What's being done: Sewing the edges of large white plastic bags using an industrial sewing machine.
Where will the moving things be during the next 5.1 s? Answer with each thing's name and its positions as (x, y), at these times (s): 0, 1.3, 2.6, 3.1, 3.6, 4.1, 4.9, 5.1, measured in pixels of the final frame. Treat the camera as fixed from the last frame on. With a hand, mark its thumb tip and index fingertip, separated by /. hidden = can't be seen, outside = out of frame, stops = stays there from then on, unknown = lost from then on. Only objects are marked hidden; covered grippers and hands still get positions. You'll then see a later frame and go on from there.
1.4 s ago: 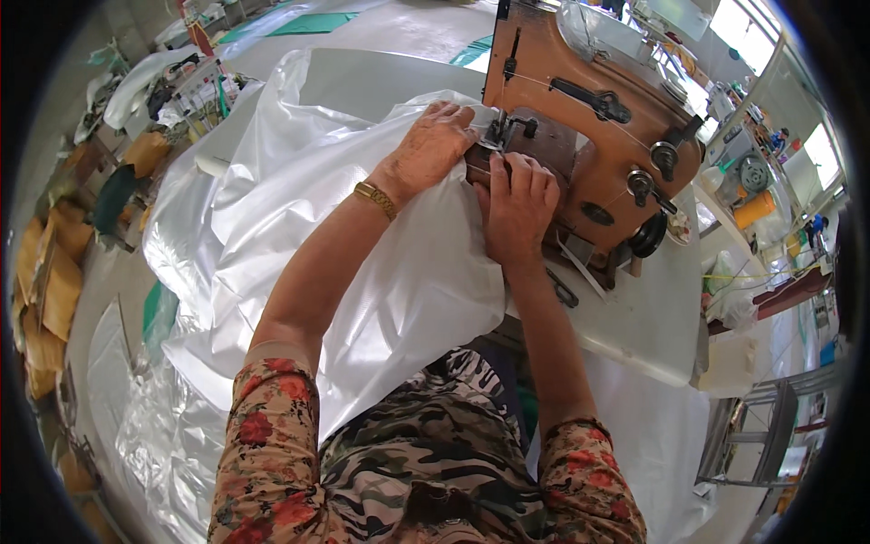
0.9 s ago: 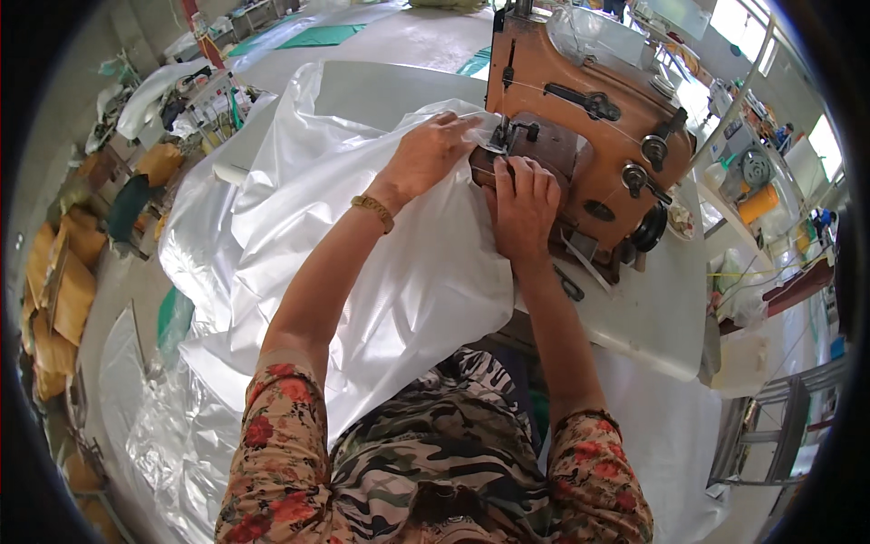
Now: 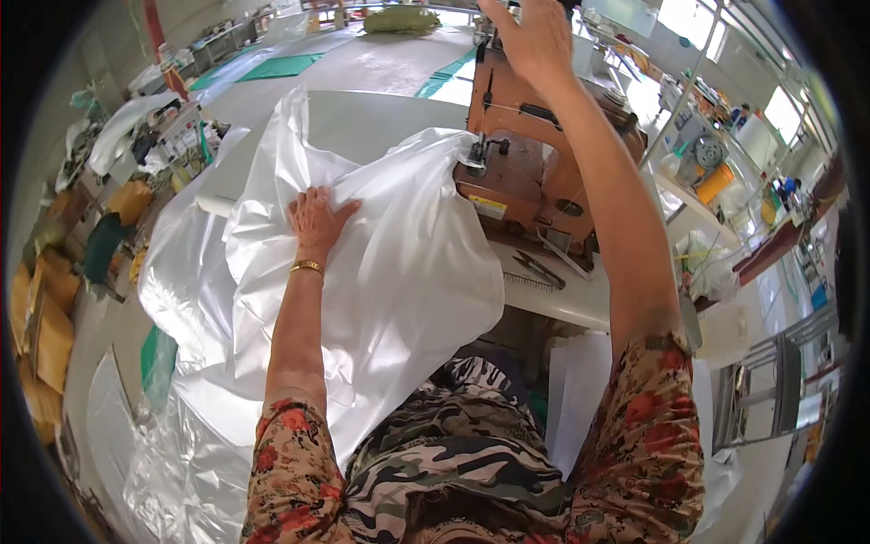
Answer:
large white woven plastic bag: (364, 265) (359, 296) (348, 294) (310, 286) (310, 283) (319, 284) stops
left hand: (358, 204)/(327, 193) (311, 256)/(289, 245) (290, 205)/(288, 208) (424, 194)/(437, 176) (442, 238)/(444, 212) (426, 264)/(436, 238) (427, 264)/(433, 255) (433, 267)/(435, 261)
right hand: (493, 21)/(507, 2) (462, 234)/(471, 215) (429, 278)/(419, 289) (402, 287)/(390, 301) (381, 315)/(382, 312) (455, 240)/(450, 222) (480, 110)/(490, 114) (459, 204)/(473, 220)

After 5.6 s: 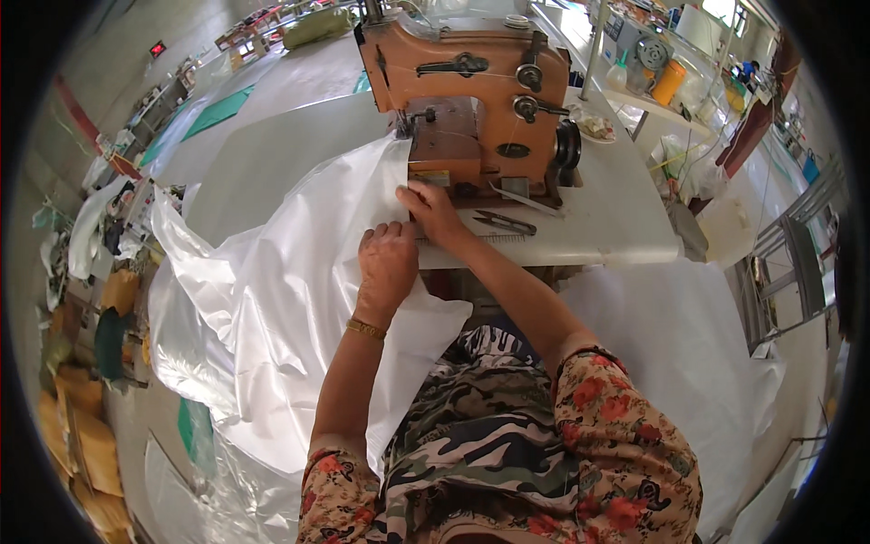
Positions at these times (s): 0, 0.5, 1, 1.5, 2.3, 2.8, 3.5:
large white woven plastic bag: (310, 292) (309, 302) (309, 298) (300, 295) (307, 303) (302, 310) (302, 302)
left hand: (405, 243)/(406, 239) (407, 230)/(403, 222) (402, 220)/(402, 216) (389, 195)/(390, 193) (372, 155)/(374, 147) (352, 177)/(352, 174) (347, 172)/(344, 171)
right hand: (398, 193)/(409, 203) (396, 195)/(408, 205) (397, 192)/(406, 201) (479, 226)/(482, 213) (497, 230)/(498, 214) (499, 228)/(504, 210) (501, 228)/(505, 211)

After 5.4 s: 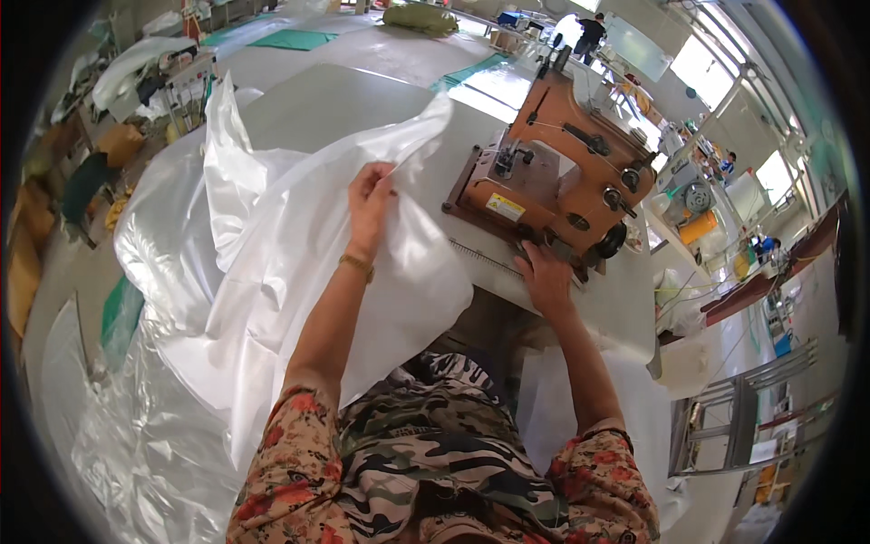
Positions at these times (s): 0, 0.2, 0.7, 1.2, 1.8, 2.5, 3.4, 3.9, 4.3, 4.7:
large white woven plastic bag: (299, 265) (272, 283) (282, 342) (278, 359) (281, 370) (290, 372) (301, 327) (323, 342) (343, 341) (364, 349)
left hand: (388, 181)/(395, 176) (350, 238)/(364, 215) (341, 344)/(364, 323) (343, 348)/(361, 329) (334, 350)/(353, 335) (343, 354)/(364, 329) (305, 200)/(278, 179) (339, 279)/(337, 280) (386, 375)/(386, 372) (397, 387)/(399, 384)
right hand: (517, 261)/(526, 243) (511, 258)/(519, 240) (443, 264)/(421, 246) (430, 286)/(414, 277) (441, 280)/(416, 279) (517, 268)/(482, 264) (406, 329)/(419, 293) (415, 277)/(427, 236) (445, 310)/(441, 280) (474, 318)/(460, 305)

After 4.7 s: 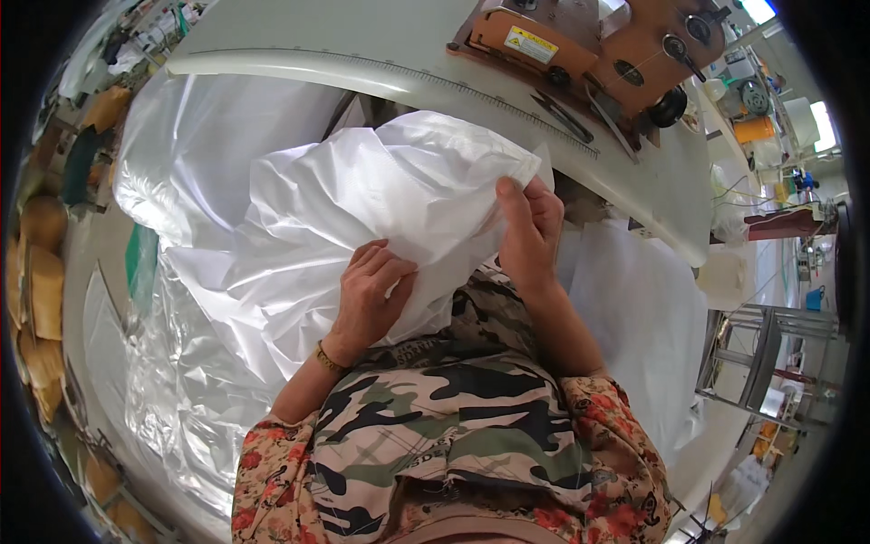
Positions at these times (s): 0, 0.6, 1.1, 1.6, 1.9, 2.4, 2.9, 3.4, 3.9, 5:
large white woven plastic bag: (360, 231) (288, 256) (278, 279) (270, 289) (271, 291) (271, 296) (266, 302) (259, 308) (254, 312) (254, 318)
left hand: (409, 274)/(410, 270) (346, 259)/(354, 258) (336, 266)/(360, 261) (338, 272)/(358, 264) (364, 287)/(362, 263) (362, 285)/(364, 263) (346, 286)/(350, 267) (325, 283)/(329, 270) (316, 274)/(325, 275) (307, 281)/(332, 287)
right hand: (500, 182)/(481, 166) (403, 272)/(362, 243) (397, 282)/(372, 243) (394, 278)/(378, 236) (399, 274)/(382, 233) (395, 274)/(377, 230) (389, 267)/(349, 259) (370, 275)/(342, 266) (364, 280)/(334, 270) (345, 291)/(326, 274)

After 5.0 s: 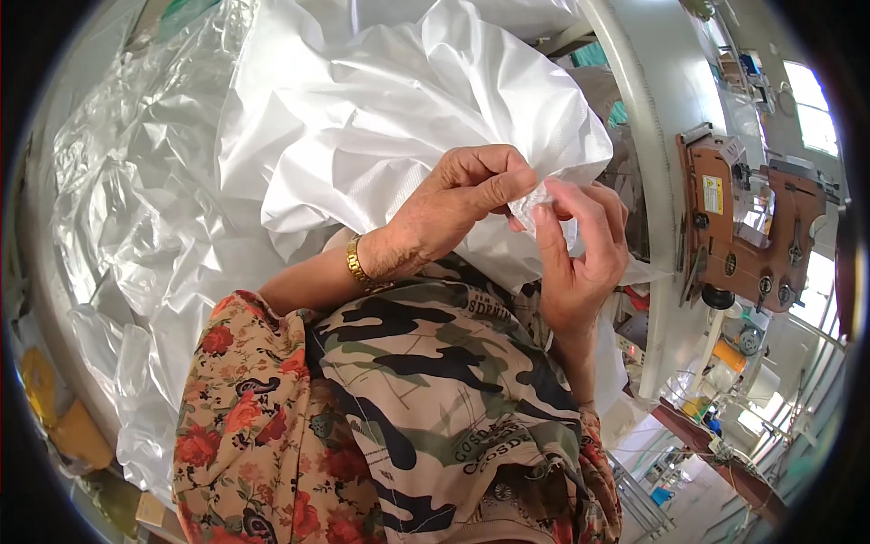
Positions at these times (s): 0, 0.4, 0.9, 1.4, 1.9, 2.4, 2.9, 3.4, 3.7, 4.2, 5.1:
large white woven plastic bag: (394, 129) (396, 132) (399, 129) (395, 127) (403, 125) (429, 121) (431, 126) (496, 166) (508, 166) (519, 178) (530, 185)
left hand: (528, 171)/(536, 198) (531, 182)/(538, 206) (527, 176)/(531, 201) (522, 174)/(527, 202) (518, 169)/(523, 190) (505, 155)/(522, 178) (516, 157)/(533, 182) (554, 166)/(563, 160) (585, 146)/(598, 132) (636, 193)/(645, 179) (631, 173)/(627, 155)
right hand: (537, 211)/(551, 186) (543, 207)/(552, 200) (546, 214)/(554, 210) (552, 216)/(563, 213) (519, 218)/(537, 201) (519, 228)/(538, 205) (533, 231)/(562, 219) (598, 237)/(591, 226) (605, 245)/(595, 226) (625, 256)/(627, 222) (641, 241)/(625, 249)

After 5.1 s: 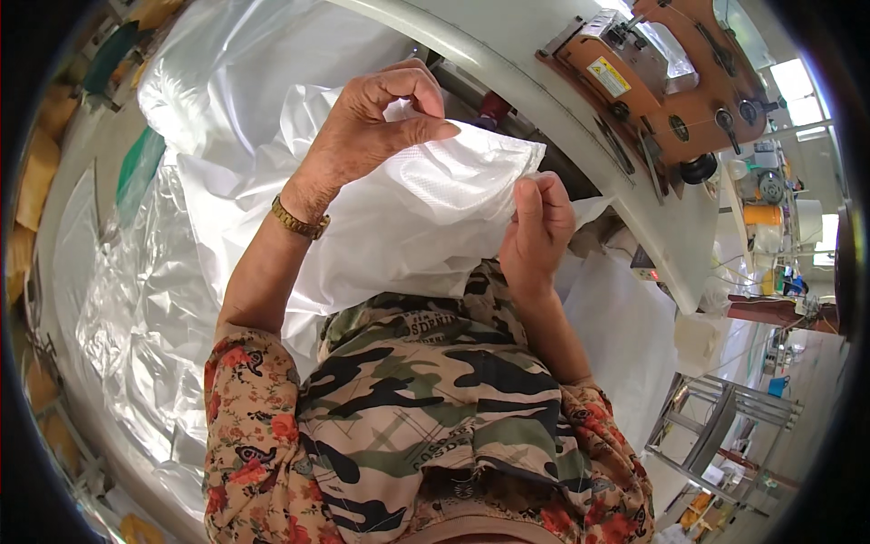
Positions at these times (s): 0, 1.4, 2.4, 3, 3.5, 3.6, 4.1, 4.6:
large white woven plastic bag: (374, 211) (363, 215) (328, 213) (338, 217) (353, 219) (356, 219) (360, 175) (257, 1)
left hand: (453, 134)/(438, 123) (429, 162)/(422, 147) (423, 181)/(407, 174) (429, 156)/(428, 137) (427, 160)/(425, 140) (428, 164)/(426, 141) (305, 57)/(287, 56) unknown
right hand: (524, 180)/(516, 198) (506, 208)/(507, 204) (497, 222)/(498, 230) (512, 217)/(512, 222) (501, 220)/(506, 223) (502, 217)/(507, 220) (447, 250)/(486, 195) outside

